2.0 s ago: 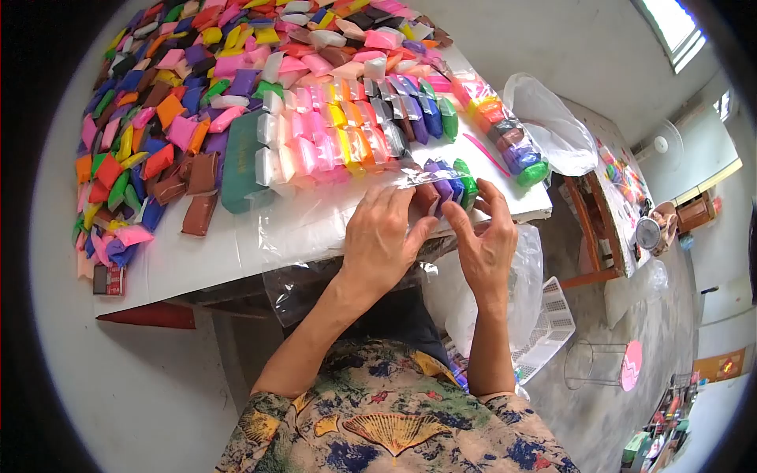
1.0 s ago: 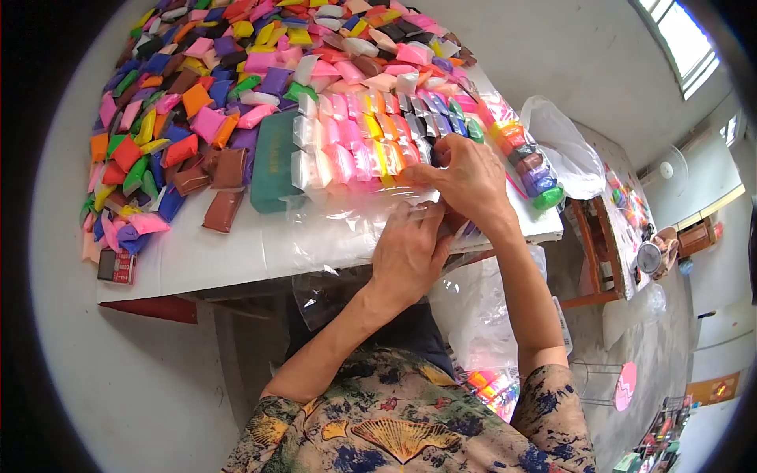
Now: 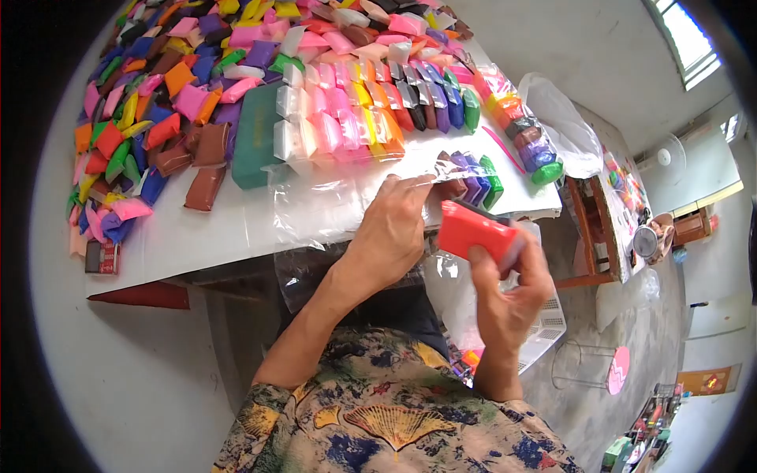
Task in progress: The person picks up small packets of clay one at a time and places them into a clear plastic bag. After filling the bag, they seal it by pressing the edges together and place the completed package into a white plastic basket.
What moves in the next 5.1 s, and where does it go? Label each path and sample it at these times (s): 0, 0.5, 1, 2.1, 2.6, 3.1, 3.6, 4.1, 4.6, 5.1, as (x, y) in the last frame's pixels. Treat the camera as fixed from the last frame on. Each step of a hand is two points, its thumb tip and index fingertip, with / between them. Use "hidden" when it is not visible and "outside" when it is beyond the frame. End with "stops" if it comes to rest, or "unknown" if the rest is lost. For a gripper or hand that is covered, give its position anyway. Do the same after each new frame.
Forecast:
clear plastic bag: (355, 219) (359, 219) (366, 212) (361, 205) (346, 208) (340, 213) (355, 217) (361, 216) (382, 206) (385, 201)
red and black clay packets: (478, 234) (448, 210) (430, 193) (426, 173) stops
yellow and orange clay packets: (378, 131) (378, 131) (378, 131) (378, 131) (380, 128) (382, 121) (483, 207) (428, 209) (400, 190) (401, 178)
left hand: (416, 212)/(431, 179) (403, 208)/(421, 174) (406, 203)/(408, 185) (420, 206)/(416, 186) (417, 211)/(417, 184) (412, 207)/(418, 189) (404, 200)/(410, 157) (393, 207)/(409, 164) (374, 215)/(370, 184) (381, 211)/(378, 173)
right hand: (471, 248)/(500, 224) (447, 232)/(474, 211) (426, 212)/(458, 195) (432, 147)/(452, 147) (373, 130)/(409, 137) (382, 132)/(406, 129) (475, 218)/(495, 198) (424, 228)/(450, 203) (389, 206)/(429, 204) (397, 215)/(408, 208)

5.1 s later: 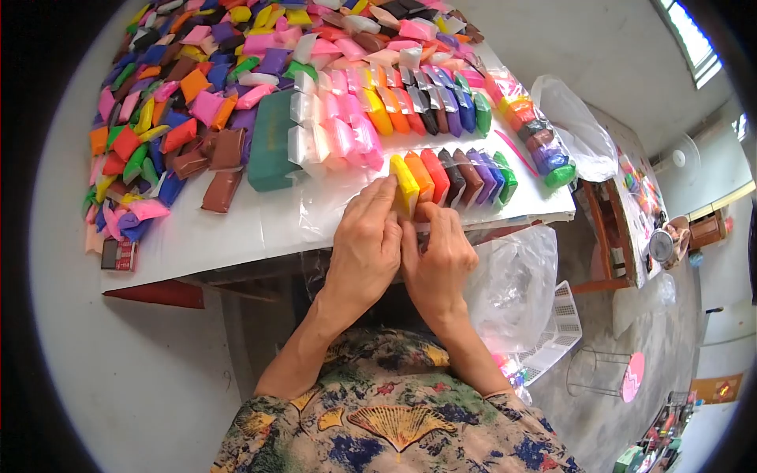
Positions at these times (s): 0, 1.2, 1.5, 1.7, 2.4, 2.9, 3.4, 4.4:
clear plastic bag: (396, 203) (342, 207) (354, 208) (369, 212) (386, 214) (394, 207) (404, 203) (420, 204)
two pink clay packets: (354, 142) (359, 144) (427, 169) (412, 212) (395, 204) (383, 190) (383, 181) hidden
left hand: (392, 214)/(389, 176) (378, 227)/(391, 185) (376, 225)/(388, 171) (373, 225)/(387, 165) (360, 222)/(362, 182) (363, 211)/(360, 194) (372, 216)/(361, 180) (384, 233)/(381, 197)
right hand: (408, 218)/(419, 211) (355, 139)/(386, 135) (417, 184)/(441, 165) (404, 223)/(424, 200) (398, 226)/(422, 201) (382, 214)/(408, 208) (390, 228)/(394, 201) (292, 152)/(325, 148)

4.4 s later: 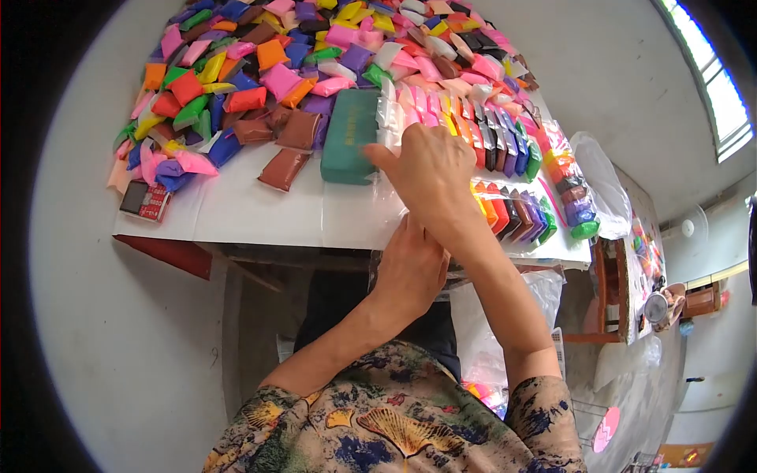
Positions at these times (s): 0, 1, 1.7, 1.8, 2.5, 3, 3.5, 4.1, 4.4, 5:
clear plastic bag: (479, 231) (453, 231) (463, 232) (462, 232) (458, 232) (465, 225) (463, 228) (475, 230) (477, 226) (506, 230)
red and black clay packets: (505, 214) (505, 214) (505, 214) (505, 214) (505, 214) (505, 214) (505, 214) (505, 214) (507, 207) (527, 210)
yellow and orange clay packets: (484, 207) (484, 207) (484, 207) (484, 207) (484, 207) (484, 207) (484, 207) (484, 207) (485, 201) (505, 206)
two pink clay packets: hidden (454, 195) (454, 195) (454, 195) (454, 195) (454, 195) (454, 195) (454, 195) (456, 193) (483, 211)
white and peach clay packets: (388, 148) (471, 238) (446, 232) (444, 231) (428, 216) (418, 192) (413, 188) (413, 188) (413, 185) hidden
left hand: (440, 249)/(448, 216) (419, 243)/(441, 190) (405, 244)/(427, 196) (406, 248)/(422, 196) (385, 241)/(374, 243) (384, 247)/(379, 245) (390, 228)/(372, 200) (405, 222)/(395, 167) (408, 217)/(399, 169) (483, 236)/(519, 164)
right hand: (376, 152)/(406, 158) (478, 254)/(484, 232) (442, 250)/(467, 231) (441, 249)/(465, 230) (423, 236)/(454, 221) (408, 210)/(437, 219) (437, 260)/(456, 256) (526, 252)/(560, 222) (527, 232)/(549, 223) (521, 242)/(542, 177)

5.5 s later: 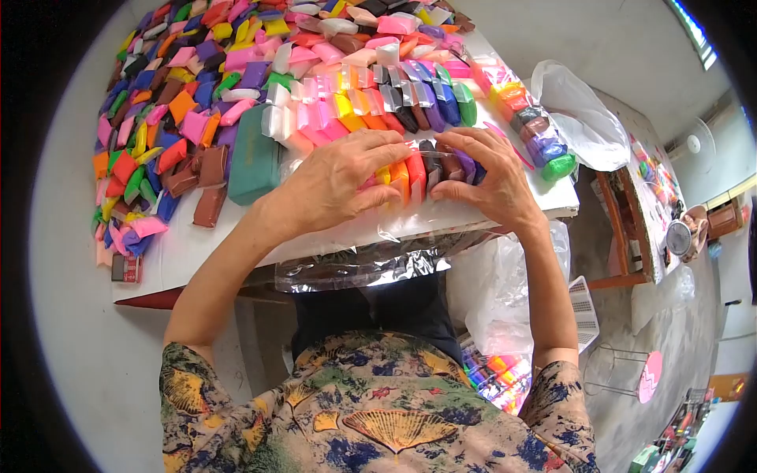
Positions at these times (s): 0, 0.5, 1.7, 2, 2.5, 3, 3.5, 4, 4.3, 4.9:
clear plastic bag: (402, 199) (399, 199) (402, 211) (394, 212) (386, 198) (391, 191) (393, 184) (395, 181) (395, 181) (408, 178)
white and peach clay packets: hidden (297, 168) (327, 198) stops
left hand: (390, 200)/(408, 146) (411, 190)/(433, 141) (410, 184)/(443, 155) (409, 184)/(441, 157) (411, 180)/(427, 157) (408, 161)/(405, 156) (386, 163)/(379, 159) (384, 155)/(370, 152) (379, 156)/(360, 150) (380, 162)/(356, 160)
right hand: (434, 195)/(441, 136) (433, 189)/(442, 133) (440, 263)/(437, 246) (453, 228)/(451, 217) (438, 177)/(437, 169) (435, 156)/(442, 154) (435, 147)/(443, 150) (424, 154)/(440, 151) (418, 154)/(446, 150) (483, 157)/(489, 155)

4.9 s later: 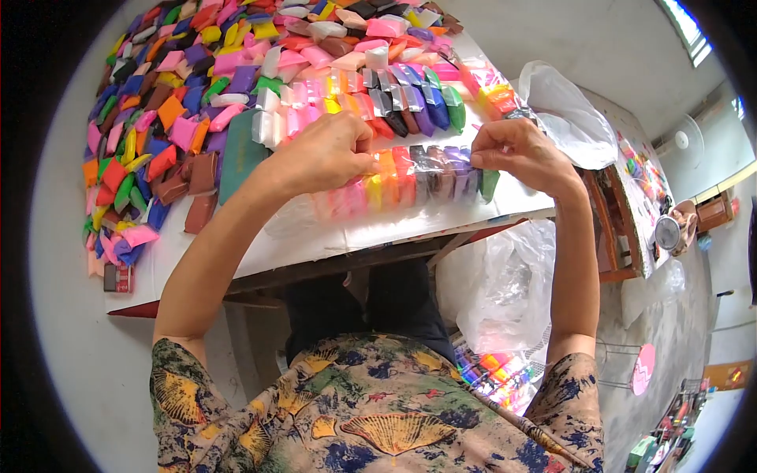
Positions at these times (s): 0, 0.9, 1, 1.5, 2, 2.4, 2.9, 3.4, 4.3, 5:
clear plastic bag: (400, 183) (398, 182) (397, 181) (398, 184) (388, 191) (373, 197) (352, 195) (351, 190) stops
left hand: (371, 167)/(348, 166) (368, 169)/(346, 163) (367, 171)/(344, 164) (367, 171)/(345, 168) (372, 172)/(351, 174) (363, 152)/(351, 165) (270, 194)/(277, 193) (282, 222)/(277, 185) (286, 202)/(285, 185) (294, 211)/(293, 179)
right hand: (473, 161)/(479, 159) (483, 158)/(494, 160) (498, 155)/(506, 155) (449, 172)/(451, 166) (401, 178)/(403, 173) (354, 183)/(350, 162) (342, 181)/(332, 169) (331, 192)/(325, 185) (325, 190)/(322, 181) (324, 192)/(318, 185)

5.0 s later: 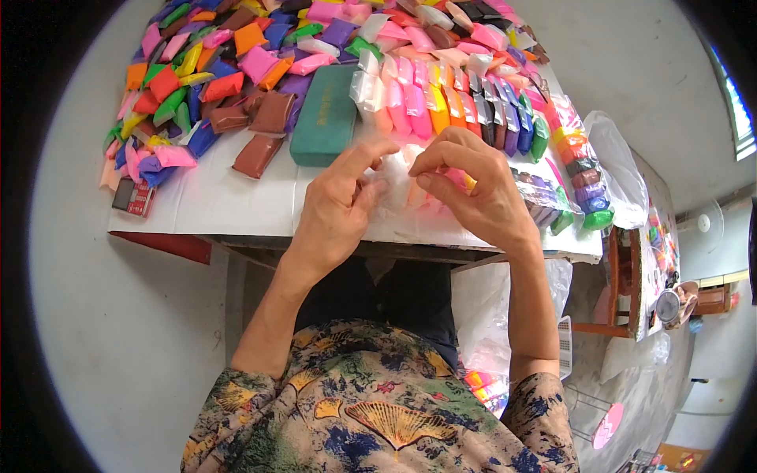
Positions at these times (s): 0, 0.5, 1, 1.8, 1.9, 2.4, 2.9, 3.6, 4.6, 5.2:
clear plastic bag: (450, 183) (447, 185) (448, 185) (453, 184) (454, 184) (461, 183) (466, 185) (479, 191) (490, 199) (483, 195)
left hand: (379, 185)/(391, 153) (379, 190)/(395, 163) (385, 180)/(396, 165) (377, 158)/(371, 179) (375, 156)/(367, 179) (365, 153)/(357, 162) (403, 188)/(409, 164) (419, 193)/(423, 170) (438, 198)/(436, 166) (417, 188)/(410, 160)
right hand: (425, 178)/(422, 170) (422, 167)/(425, 161) (423, 156)/(421, 155) (420, 158)/(426, 147) (425, 157)/(431, 144) (431, 188)/(437, 170) (468, 200)/(479, 182) (520, 211)/(533, 197) (537, 216)/(553, 191) (557, 212)/(566, 199)

